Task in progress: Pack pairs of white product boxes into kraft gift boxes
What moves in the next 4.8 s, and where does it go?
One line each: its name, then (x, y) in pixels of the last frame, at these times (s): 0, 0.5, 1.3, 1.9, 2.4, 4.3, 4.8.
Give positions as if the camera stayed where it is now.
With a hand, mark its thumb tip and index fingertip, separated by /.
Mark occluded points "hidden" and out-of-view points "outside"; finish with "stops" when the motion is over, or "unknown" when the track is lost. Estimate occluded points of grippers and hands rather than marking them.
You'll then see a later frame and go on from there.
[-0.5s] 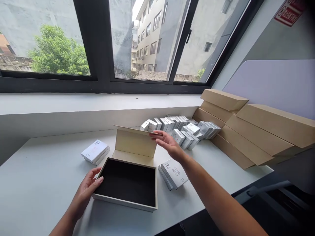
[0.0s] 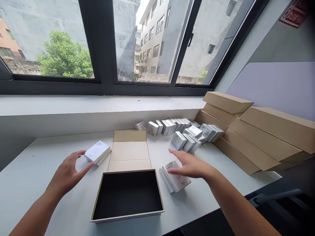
pair of white product boxes: (98, 153) (98, 147) (124, 187) (113, 186) (105, 180) (105, 180) hidden
pair of white product boxes: (175, 178) (169, 176) (155, 180) (135, 186) (127, 189) (136, 177) hidden
kraft gift box: (128, 190) (128, 190) (128, 190) (128, 190) (128, 190) (119, 174) (121, 177)
left hand: (92, 161)/(85, 152) (97, 154)/(92, 139) (131, 201)/(135, 181) (115, 171)/(121, 168) unknown
right hand: (168, 169)/(167, 149) (174, 188)/(172, 160) (161, 206)/(152, 155) (141, 202)/(130, 185) (129, 205)/(123, 188) (151, 152)/(150, 147) (144, 205)/(142, 157)

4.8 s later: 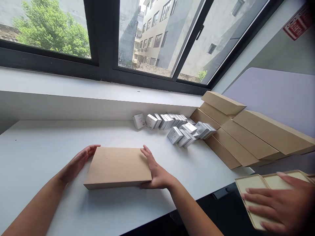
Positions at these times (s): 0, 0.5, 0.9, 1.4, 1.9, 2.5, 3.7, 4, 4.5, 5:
kraft gift box: (119, 167) (96, 152) (67, 127) stops
pair of white product boxes: (152, 121) (152, 121) (152, 121) (151, 120) (145, 122) (137, 123) (112, 158) stops
pair of white product boxes: (175, 136) (175, 136) (175, 136) (175, 136) (175, 136) (175, 136) (170, 138) (153, 153) (153, 156) (146, 157)
left hand: (87, 147)/(100, 145) (74, 143)/(70, 133) (83, 147)/(72, 143) (92, 148)/(66, 135) (94, 150)/(90, 138) (99, 154)/(99, 149) (109, 166)/(103, 151) (110, 167)/(103, 152) stops
right hand: (141, 194)/(140, 149) (111, 169)/(126, 140) (110, 143)/(112, 133) (147, 122)/(156, 120) unknown

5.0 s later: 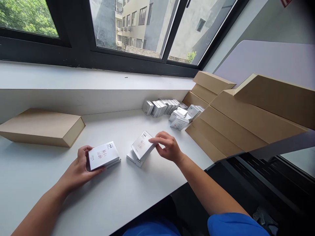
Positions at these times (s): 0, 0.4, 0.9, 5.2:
pair of white product boxes: (104, 156) (104, 156) (104, 157) (76, 145)
pair of white product boxes: (142, 148) (142, 151) (136, 154) (164, 143)
right hand: (156, 142)/(149, 142) (154, 133)/(155, 129) (128, 151)/(139, 125) (144, 206)/(148, 181)

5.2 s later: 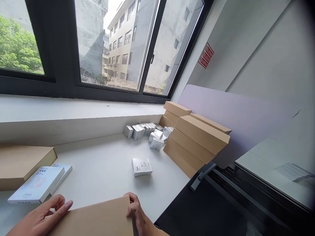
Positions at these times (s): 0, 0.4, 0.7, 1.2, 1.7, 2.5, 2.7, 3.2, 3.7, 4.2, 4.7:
pair of white product boxes: (41, 183) (41, 183) (41, 183) (41, 183) (41, 183) (41, 183) (41, 183) (41, 183) (50, 180) stops
kraft gift box: (94, 220) (97, 218) (90, 222) (86, 217) (83, 204) (95, 203) (95, 203) (99, 204) (85, 205) (98, 158) (96, 147)
right hand: outside/(127, 216) outside/(132, 210) outside/(127, 210) (123, 223)/(124, 197) (135, 173)/(137, 164) (161, 193)/(148, 184) (155, 184)/(154, 166) (162, 177)/(156, 162) (119, 135)/(117, 128) (98, 117)/(93, 117) (130, 157)/(127, 144)

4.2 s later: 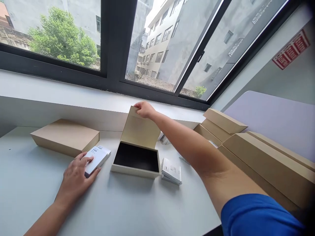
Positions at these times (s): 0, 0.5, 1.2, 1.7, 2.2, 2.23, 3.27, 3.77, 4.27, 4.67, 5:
pair of white product boxes: (97, 159) (97, 159) (102, 162) (103, 162) (111, 155) (111, 154) (149, 185) (136, 182) (134, 185) (134, 185) hidden
pair of white product boxes: (171, 171) (171, 171) (152, 135) (136, 151) (150, 173) (151, 174) (189, 182) (189, 182) (189, 182) (189, 182) hidden
kraft gift box: (137, 154) (143, 146) (143, 146) (143, 146) (154, 173) (155, 173) (153, 174) (149, 179) (149, 180) (144, 180) (155, 179)
left hand: (97, 166)/(92, 160) (99, 165)/(86, 158) (102, 174)/(93, 154) (103, 172)/(95, 156) (114, 161)/(104, 149) (115, 160)/(105, 147) (156, 191)/(159, 180) (160, 184)/(147, 187) (119, 140)/(108, 135) (124, 134)/(117, 132) (119, 192)/(130, 162)
right hand: (138, 113)/(133, 111) (165, 163)/(161, 146) (152, 145)/(150, 128) (137, 161)/(133, 146) (147, 188)/(140, 165) (146, 188)/(138, 165) (165, 164)/(169, 150) (163, 173)/(157, 163) (167, 173)/(157, 157) (165, 170)/(157, 157) (189, 161)/(169, 150)

